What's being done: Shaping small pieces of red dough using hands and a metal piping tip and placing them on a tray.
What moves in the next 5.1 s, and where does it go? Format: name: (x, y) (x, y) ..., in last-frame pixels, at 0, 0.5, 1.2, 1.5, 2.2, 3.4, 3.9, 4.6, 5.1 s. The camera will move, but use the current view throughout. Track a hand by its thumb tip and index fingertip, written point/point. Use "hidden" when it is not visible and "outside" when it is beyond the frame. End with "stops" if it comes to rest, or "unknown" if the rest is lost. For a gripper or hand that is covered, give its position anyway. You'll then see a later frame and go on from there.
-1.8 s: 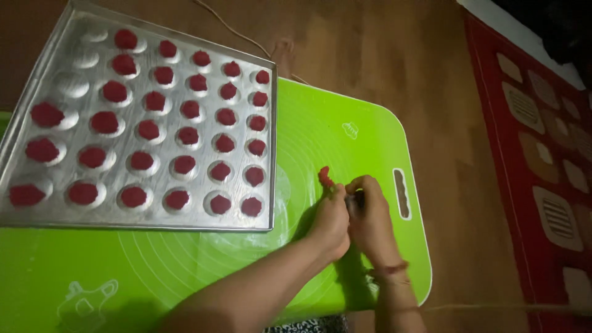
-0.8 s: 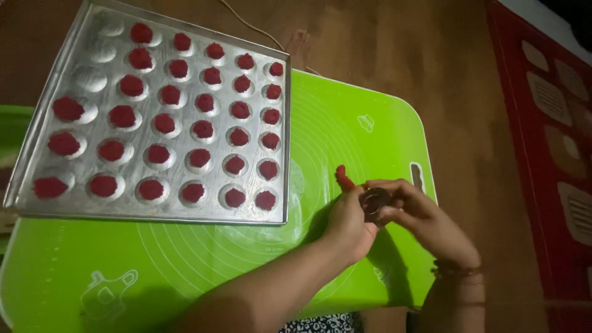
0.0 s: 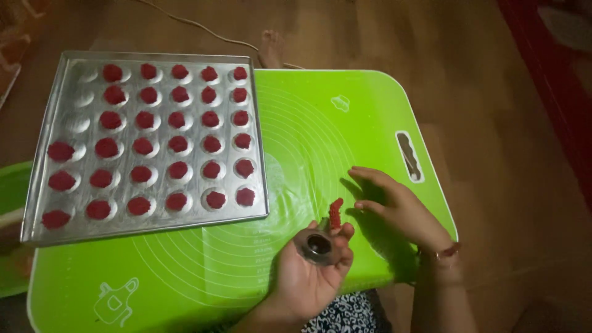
metal piping tip: (318, 244) (309, 272) (270, 317) (268, 318) (270, 326) hidden hidden (248, 301) (370, 206)
piece of red dough: (335, 213) (339, 229) (331, 226) (331, 228) (328, 229) (185, 164) (80, 120) (51, 130) (51, 130)
left hand: (312, 224)/(333, 224) (309, 263)/(346, 264) (275, 301)/(321, 291) (271, 303)/(315, 292) (271, 303)/(316, 299) unknown
right hand: (358, 211)/(350, 171) (345, 266)/(344, 211) (331, 248)/(335, 224) (332, 244)/(338, 233) (329, 243)/(334, 230) (194, 186)/(188, 160) (91, 129)/(75, 108) outside/(245, 324) (366, 236)/(365, 215)

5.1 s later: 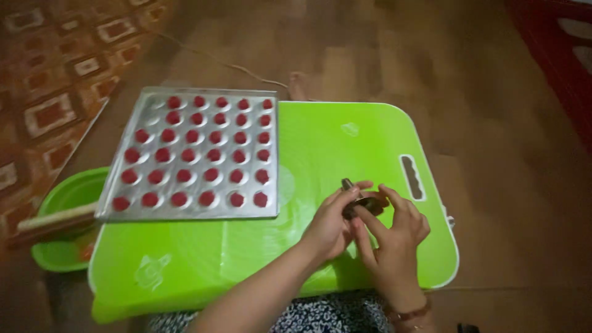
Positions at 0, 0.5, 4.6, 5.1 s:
metal piping tip: (359, 201) (341, 226) (331, 218) (331, 218)
left hand: (353, 192)/(370, 185) (349, 225)/(372, 199) (269, 312)/(282, 294) (281, 264)/(294, 251)
right hand: (354, 225)/(355, 208) (356, 205)/(352, 196) (288, 326)/(293, 307) (288, 295)/(286, 250)

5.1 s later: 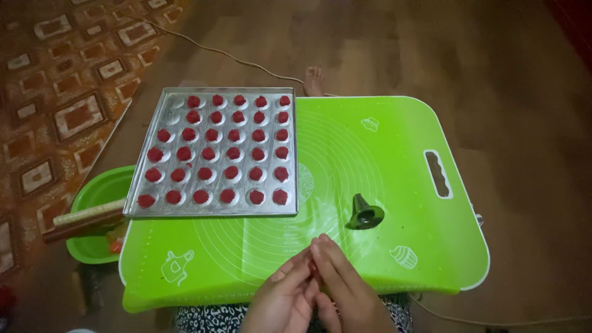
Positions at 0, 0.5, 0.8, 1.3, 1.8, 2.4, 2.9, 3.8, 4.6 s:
metal piping tip: (364, 214) (364, 214) (364, 214) (364, 214) (363, 211) (372, 178) (367, 174) (356, 168) (357, 172)
piece of red dough: (313, 266) (338, 189) (337, 179) (352, 185) (369, 214) (372, 181) (363, 173) (349, 161) (342, 162)
left hand: (307, 261)/(320, 249) (333, 193)/(335, 189) (330, 186)/(333, 183) (359, 202)/(350, 186) (358, 186)/(355, 187) (367, 171)/(374, 160) (362, 163)/(374, 165) (363, 160)/(373, 160) (366, 168)/(376, 173)
right hand: (315, 292)/(313, 247) (345, 193)/(338, 182) (346, 214)/(340, 172) (361, 191)/(356, 177) (369, 221)/(377, 206) (376, 187)/(393, 181) (367, 184)/(369, 173) (372, 177)/(370, 170) (371, 177)/(374, 177)

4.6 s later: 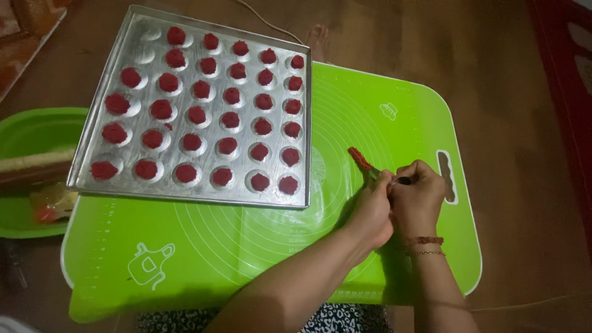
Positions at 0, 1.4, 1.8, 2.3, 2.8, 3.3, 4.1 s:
metal piping tip: (387, 179) (320, 262) (314, 257) (313, 257) (312, 258) (316, 257) (313, 263)
piece of red dough: (359, 158) (376, 183) (373, 186) (369, 186) stops
left hand: (385, 170)/(392, 177) (328, 247)/(354, 249) (320, 238)/(347, 239) (318, 239)/(345, 239) (317, 238)/(344, 239) (323, 240)/(348, 240) (320, 251)/(344, 249)
right hand: (391, 182)/(397, 184) (380, 205)/(353, 170) (384, 202)/(369, 166) (379, 195)/(379, 171) (374, 210)/(361, 175) (370, 196)/(365, 181) (359, 205)/(354, 190)

